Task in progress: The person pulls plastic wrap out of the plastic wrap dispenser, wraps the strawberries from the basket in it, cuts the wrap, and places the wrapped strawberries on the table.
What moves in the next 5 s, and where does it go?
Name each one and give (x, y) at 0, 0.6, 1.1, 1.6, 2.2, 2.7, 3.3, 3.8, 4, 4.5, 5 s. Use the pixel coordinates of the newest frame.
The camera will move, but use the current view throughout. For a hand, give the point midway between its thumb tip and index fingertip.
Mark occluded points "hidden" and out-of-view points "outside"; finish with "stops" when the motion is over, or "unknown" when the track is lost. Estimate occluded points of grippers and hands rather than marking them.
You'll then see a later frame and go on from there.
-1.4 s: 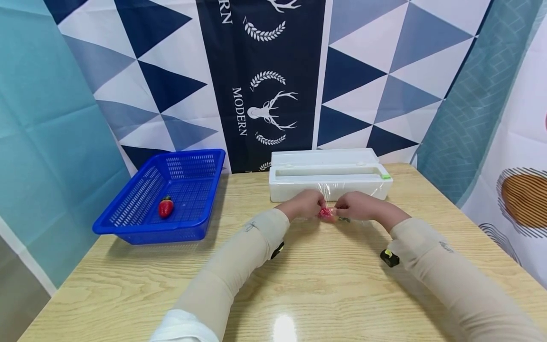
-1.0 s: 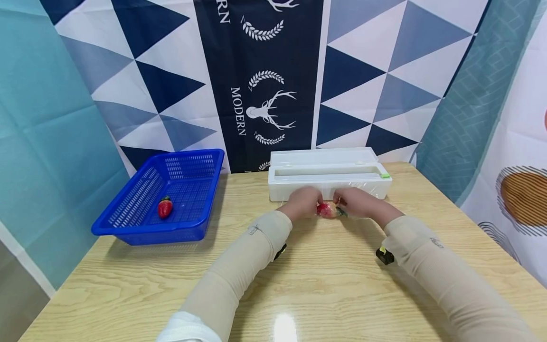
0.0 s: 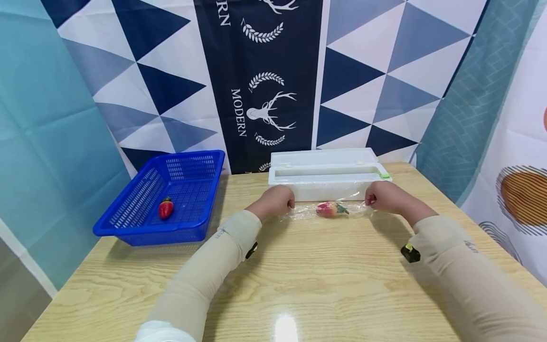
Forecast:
sheet of clear plastic wrap: (331, 209) (328, 208) (325, 209) (300, 210) stops
left hand: (297, 209) (289, 212) (289, 209) (305, 198) (348, 182) (382, 180) (387, 184) (391, 181) (389, 181) (381, 179) (371, 175)
right hand: (378, 205) (376, 211) (384, 210) (402, 180) (390, 177) (382, 178) (386, 179) (382, 183) (384, 181) (384, 179) (381, 178)

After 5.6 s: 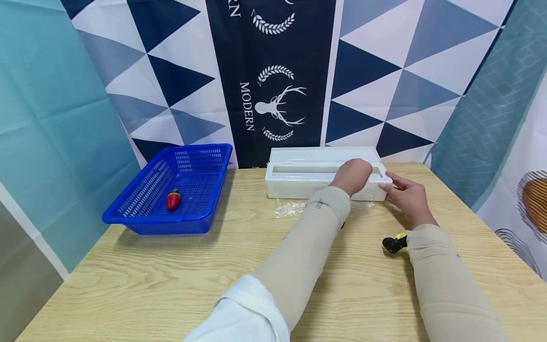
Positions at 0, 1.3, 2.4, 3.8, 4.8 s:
left hand: (374, 176) (362, 177) (343, 178) (313, 178) (301, 177)

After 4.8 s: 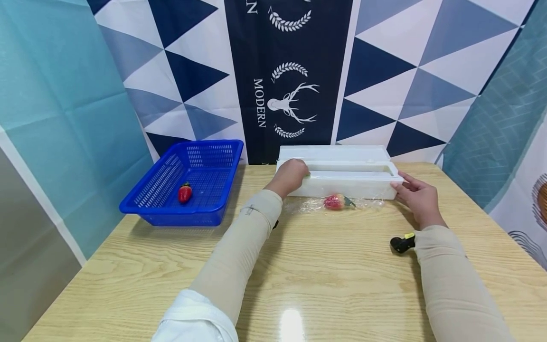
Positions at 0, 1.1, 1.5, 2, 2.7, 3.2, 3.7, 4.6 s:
red strawberry with pale top and green leaves: (336, 202) (336, 202) (336, 202) (336, 202) (343, 204) (346, 206) (348, 208) (344, 222)
sheet of clear plastic wrap: (337, 203) (337, 203) (337, 203) (337, 203) (350, 204) (358, 204) (356, 209) (348, 221)
left hand: (312, 174) (308, 174) (302, 174) (287, 174) (341, 205) (352, 205) (352, 210) (350, 222)
right hand: (406, 178) (407, 178) (407, 178) (407, 178) (406, 178) (405, 175) (410, 170) (370, 220)

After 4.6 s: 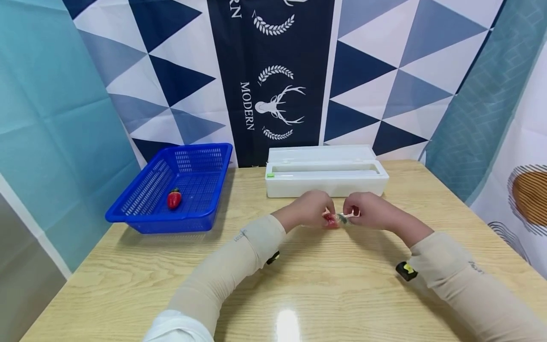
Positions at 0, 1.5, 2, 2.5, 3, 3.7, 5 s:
left hand: (339, 220) (335, 217) (332, 215) (334, 212) (329, 211) (309, 219) (342, 217)
right hand: (357, 218) (348, 216) (343, 215) (344, 212) (354, 213) (365, 216) (367, 206)

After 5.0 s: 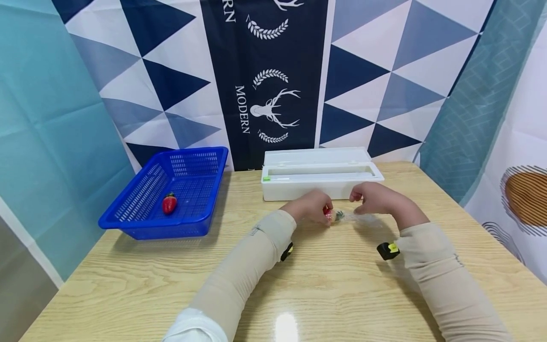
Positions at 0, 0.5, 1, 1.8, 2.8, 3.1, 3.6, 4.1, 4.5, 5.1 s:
red strawberry with pale top and green leaves: (331, 215) (320, 204) (317, 199) (313, 193) (320, 191) (316, 192) (313, 197) (310, 197) (312, 192) (305, 191)
sheet of clear plastic wrap: (338, 217) (325, 205) (321, 199) (319, 192) (323, 189) (320, 191) (314, 197) (309, 197) (306, 192) (305, 190)
left hand: (338, 219) (329, 208) (326, 202) (326, 195) (330, 194) (326, 196) (325, 201) (313, 192) (298, 195) (306, 193)
right hand: (362, 208) (347, 206) (342, 199) (337, 197) (330, 196) (332, 195) (325, 196) (325, 194) (328, 190) (320, 188)

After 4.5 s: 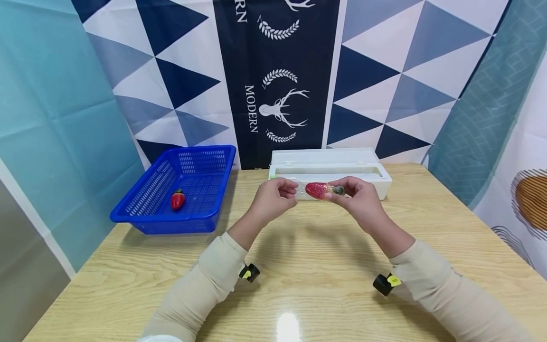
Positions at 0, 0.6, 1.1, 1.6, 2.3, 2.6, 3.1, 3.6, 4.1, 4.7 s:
red strawberry with pale top and green leaves: (320, 191) (313, 190) (310, 187) (308, 189) (303, 188) (306, 189) (310, 193) (310, 195) (307, 196) (293, 199)
sheet of clear plastic wrap: (315, 191) (313, 189) (313, 187) (311, 189) (307, 188) (311, 189) (313, 193) (312, 195) (309, 196) (296, 199)
left hand: (306, 194) (314, 192) (311, 189) (305, 189) (301, 188) (302, 188) (307, 192) (311, 190) (320, 199) (303, 201)
right hand: (336, 190) (329, 187) (341, 175) (339, 189) (335, 188) (337, 188) (337, 192) (336, 191) (335, 192) (345, 202)

